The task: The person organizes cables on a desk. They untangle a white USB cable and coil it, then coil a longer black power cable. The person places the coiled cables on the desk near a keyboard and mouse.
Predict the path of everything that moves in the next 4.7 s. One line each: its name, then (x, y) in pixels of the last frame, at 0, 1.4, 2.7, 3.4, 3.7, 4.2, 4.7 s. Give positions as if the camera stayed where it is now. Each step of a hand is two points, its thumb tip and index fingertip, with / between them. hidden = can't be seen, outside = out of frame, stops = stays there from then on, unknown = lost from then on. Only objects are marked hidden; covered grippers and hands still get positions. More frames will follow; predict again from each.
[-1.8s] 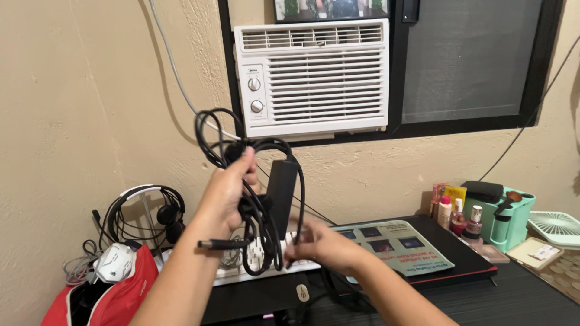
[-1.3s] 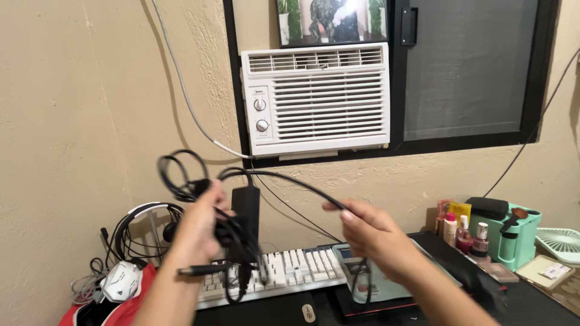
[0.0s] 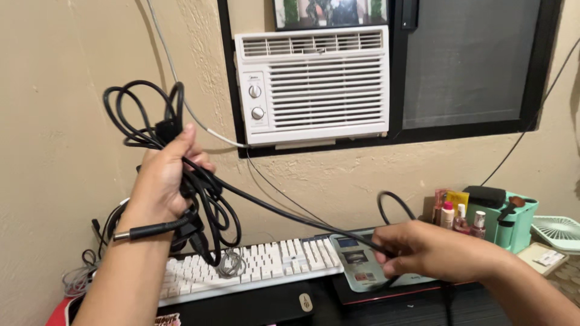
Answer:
black laptop charger with power cable: (186, 177) (163, 186) (271, 172) (272, 174) (232, 153) (189, 167) (282, 184)
left hand: (188, 125)/(185, 143) (186, 144)/(185, 158) (284, 133)/(282, 148) (271, 122)/(277, 135) (230, 95)/(231, 110) (193, 117)/(195, 129) (317, 168)/(298, 167)
right hand: (384, 269)/(384, 264) (429, 120)/(408, 136) (317, 179)/(316, 161) (305, 222)/(305, 188) (321, 265)/(318, 269) (371, 247)/(356, 217) (299, 190)/(320, 221)

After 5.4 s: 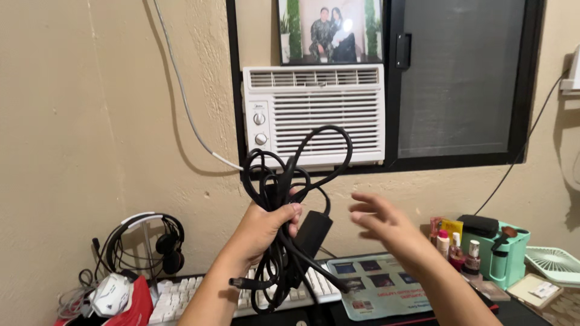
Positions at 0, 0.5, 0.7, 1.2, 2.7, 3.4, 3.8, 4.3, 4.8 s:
black laptop charger with power cable: (290, 225) (322, 273) (323, 276) (365, 287) (399, 322) (380, 314) (361, 318) (351, 307) (331, 315)
left hand: (297, 208)/(297, 196) (330, 264)/(330, 262) (336, 277)/(338, 270) (369, 299)/(370, 271) outside/(396, 301) (386, 313)/(388, 283) (374, 305)/(370, 287) (364, 285)/(359, 295) (340, 293)/(346, 297)
right hand: (350, 219)/(351, 202) (335, 286)/(337, 272) (362, 298)/(362, 295) (370, 275)/(377, 272) (424, 318)/(421, 302) outside/(443, 325) outside outside outside

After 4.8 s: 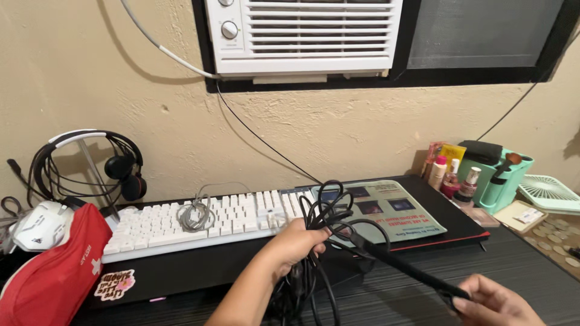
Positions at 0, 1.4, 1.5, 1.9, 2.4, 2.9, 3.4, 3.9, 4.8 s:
black laptop charger with power cable: (315, 249) (323, 253) (321, 253) (325, 252) (323, 261) (340, 263) (342, 262) (347, 267) (334, 262)
left hand: (328, 231)/(334, 235) (338, 239)/(328, 242) (338, 240)/(330, 240) (337, 244)/(327, 240) (337, 250)/(328, 241) (343, 266)/(338, 242) (345, 270)/(333, 241) (352, 267)/(327, 219) (347, 252)/(345, 249)
right hand: (459, 298)/(462, 299) (333, 248)/(331, 263) (334, 250)/(330, 260) (343, 269)/(335, 265) (357, 276)/(346, 266) (347, 222)/(322, 225) (321, 187)/(318, 186) (331, 149)/(327, 147) (350, 272)/(351, 268)

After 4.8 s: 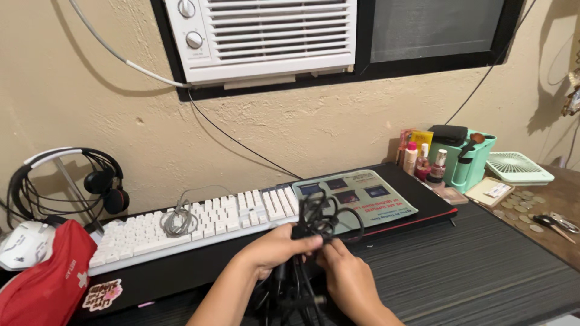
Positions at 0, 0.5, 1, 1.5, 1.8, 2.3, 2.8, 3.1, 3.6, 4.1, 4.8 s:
black laptop charger with power cable: (306, 254) (308, 253) (318, 247) (323, 247) (315, 250) (300, 269) (319, 275) (323, 272) (317, 264) (301, 269) (356, 132)
left hand: (316, 242)/(316, 240) (322, 230)/(322, 239) (339, 251)/(317, 229) (343, 257)/(320, 224) (337, 261)/(314, 236) (332, 263)/(331, 242) (331, 271)/(324, 246) (334, 270)/(306, 238) (325, 265)/(285, 234) (317, 267)/(301, 240) (360, 134)/(362, 106)
right hand: (323, 261)/(324, 257) (324, 251)/(317, 250) (318, 203)/(300, 198) (316, 219)/(321, 220) (309, 216)/(314, 218) (304, 238)/(308, 234) (323, 261)/(325, 253) (336, 266)/(324, 244) (364, 288)/(349, 287) (316, 275)/(301, 280) (355, 137)/(338, 138)

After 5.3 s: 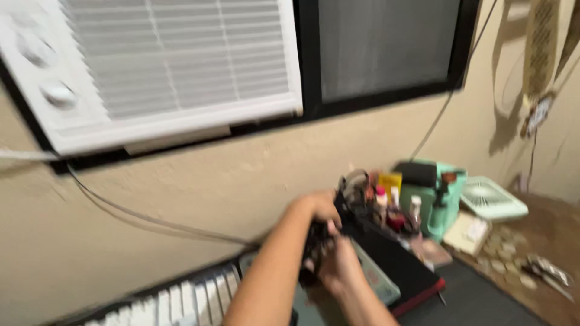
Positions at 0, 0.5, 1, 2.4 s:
black laptop charger with power cable: (337, 222) (333, 222) (321, 222) (322, 274)
left hand: (337, 226)/(336, 203) (336, 225)/(320, 195) (314, 220)/(306, 206) (68, 282)/(54, 272)
right hand: (330, 219)/(317, 225) (331, 238)/(325, 235) (344, 238)/(337, 230) (180, 256)/(177, 231)

